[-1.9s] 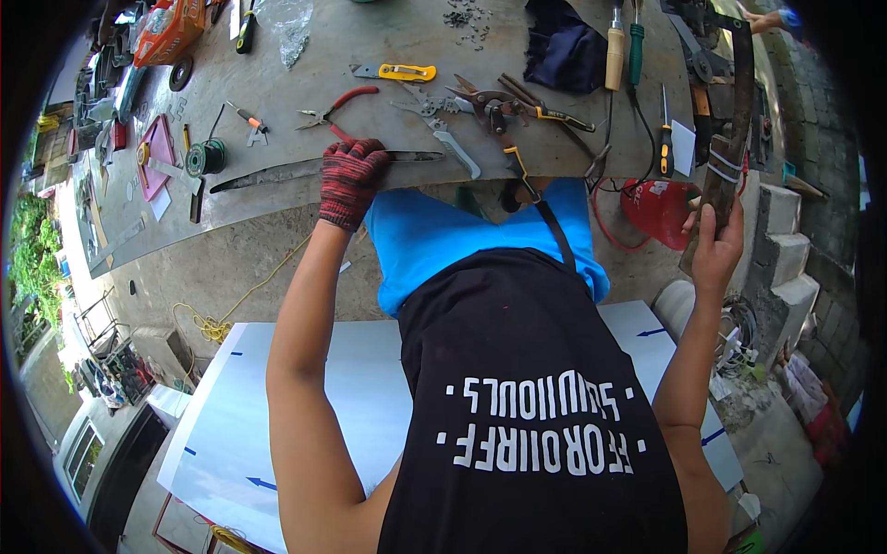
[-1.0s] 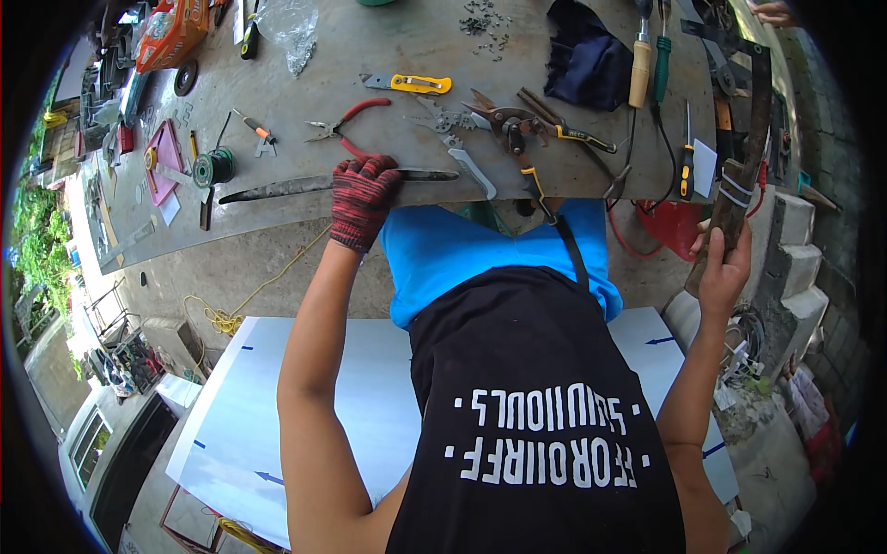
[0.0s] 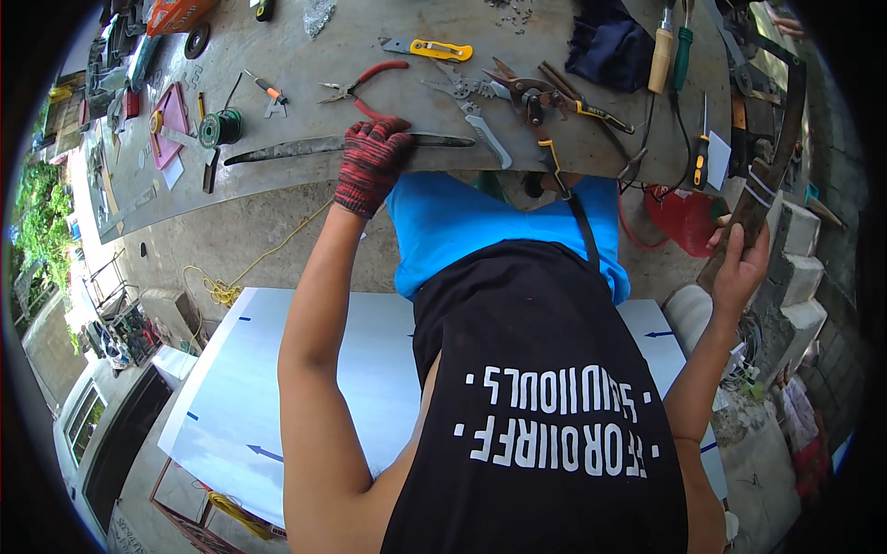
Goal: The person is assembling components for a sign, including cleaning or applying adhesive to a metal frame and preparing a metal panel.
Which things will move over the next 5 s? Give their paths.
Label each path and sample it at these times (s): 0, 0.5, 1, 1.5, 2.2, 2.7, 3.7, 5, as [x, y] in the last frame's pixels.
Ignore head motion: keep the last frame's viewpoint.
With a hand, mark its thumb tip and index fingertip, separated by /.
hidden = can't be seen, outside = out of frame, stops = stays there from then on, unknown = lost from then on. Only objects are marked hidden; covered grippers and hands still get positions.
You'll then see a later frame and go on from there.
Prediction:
wooden-handled L-shaped metal tool: [776, 163] [765, 161] [745, 146] [740, 150] [592, 144] [555, 152] [544, 159] [532, 156]
left hand: [407, 149]/[410, 140] [407, 154]/[409, 144] [412, 161]/[412, 149] [412, 155]/[413, 145] [419, 147]/[427, 138] [419, 148]/[431, 135] [416, 152]/[427, 141] [413, 154]/[423, 143]
right hand: [736, 226]/[743, 205] [728, 226]/[733, 206] [716, 219]/[722, 197] [710, 223]/[719, 196] [647, 215]/[644, 175] [631, 208]/[617, 171] [622, 202]/[601, 165] [622, 192]/[598, 155]

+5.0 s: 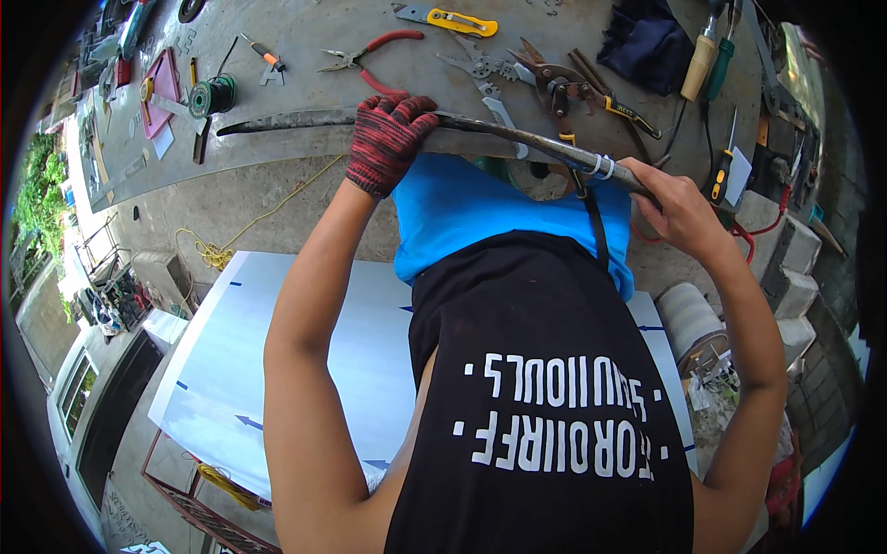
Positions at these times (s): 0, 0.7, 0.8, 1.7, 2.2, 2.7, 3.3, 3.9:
wooden-handled L-shaped metal tool: [552, 147] [555, 143] [555, 143] [555, 144] [558, 142] [623, 130] [807, 175] [819, 211]
right hand: [641, 198]/[623, 157] [642, 194]/[624, 152] [642, 194]/[625, 152] [641, 198]/[623, 157] [644, 194]/[626, 152] [687, 211]/[688, 168] [759, 233]/[763, 214] [756, 266]/[763, 245]

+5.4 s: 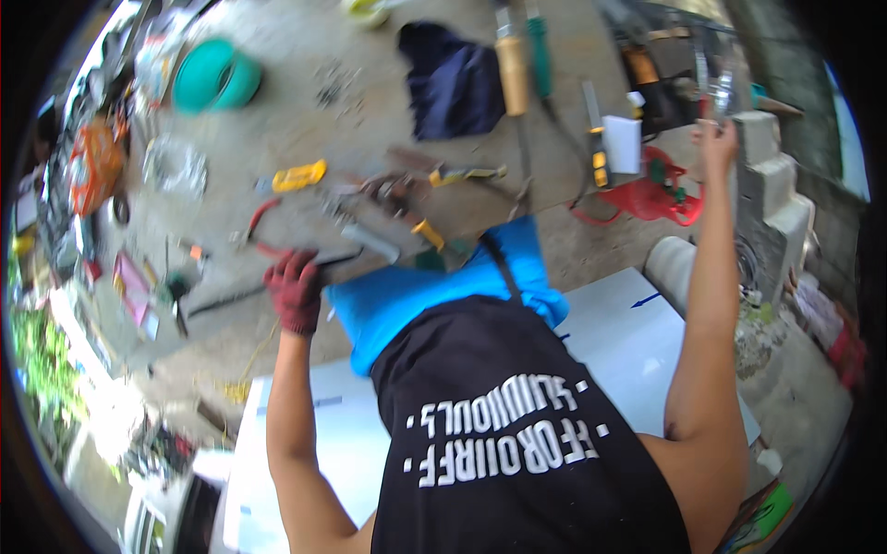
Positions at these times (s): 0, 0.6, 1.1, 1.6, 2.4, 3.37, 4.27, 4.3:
wooden-handled L-shaped metal tool: [723, 90] [741, 97] [766, 113] [770, 136] [759, 139] [744, 127] [485, 191] [480, 197]
long narrow metal frame piece: [273, 287] [275, 273] [274, 265] [274, 263] [273, 269] [275, 273] [271, 266] [271, 266]
left hand: [316, 275]/[317, 265] [321, 262]/[326, 251] [323, 252]/[330, 240] [322, 249]/[329, 237] [325, 256]/[326, 246] [324, 262]/[327, 253] [325, 253]/[332, 240] [325, 253]/[332, 240]
right hand: [708, 118]/[711, 117] [722, 130]/[723, 126] [741, 151]/[745, 143] [744, 168]/[748, 161] [735, 181]/[738, 172] [722, 183]/[726, 171] [566, 262]/[557, 225] [560, 266]/[549, 229]

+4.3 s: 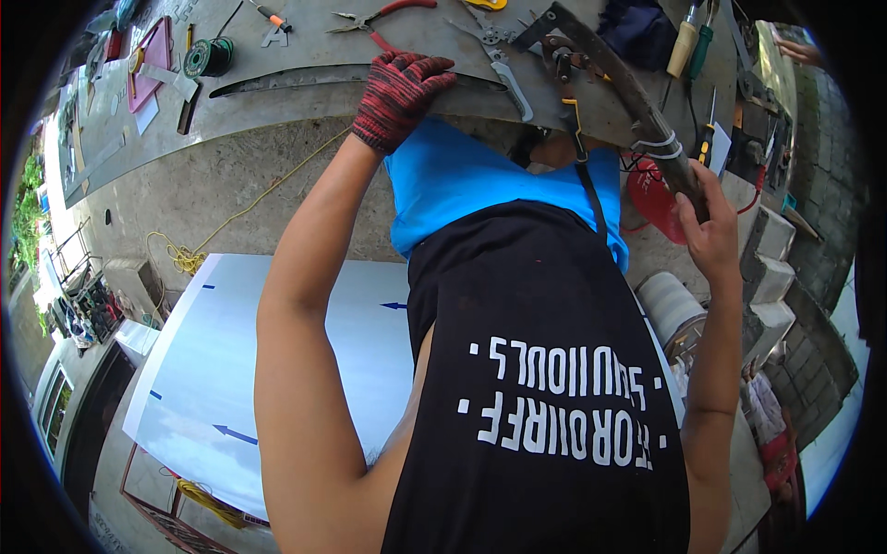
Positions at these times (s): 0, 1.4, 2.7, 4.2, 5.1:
wooden-handled L-shaped metal tool: [640, 108] [797, 172] [768, 122] [768, 124] hidden
long narrow metal frame piece: [359, 72] [363, 85] [327, 92] [325, 91] [355, 78]
left hand: [430, 88]/[454, 76] [408, 101]/[422, 94] [357, 118]/[367, 110] [362, 123]/[370, 110] [414, 94]/[395, 61]
right hand: [682, 198]/[688, 162] [775, 189]/[780, 190] [757, 149]/[765, 147] [766, 160]/[779, 168] [694, 130]/[695, 113]

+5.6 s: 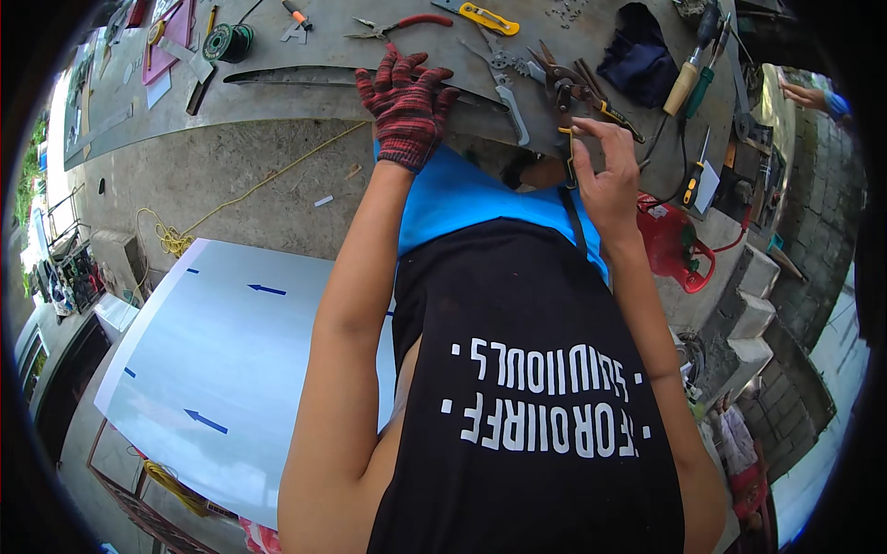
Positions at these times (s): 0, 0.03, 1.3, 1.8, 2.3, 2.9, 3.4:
left hand: [452, 95]/[448, 75] [452, 95]/[449, 75] [445, 99]/[454, 91] [436, 100]/[437, 90] stops
right hand: [575, 142]/[577, 120] [563, 141]/[567, 116] [486, 117]/[488, 86] [481, 115]/[481, 94] stops

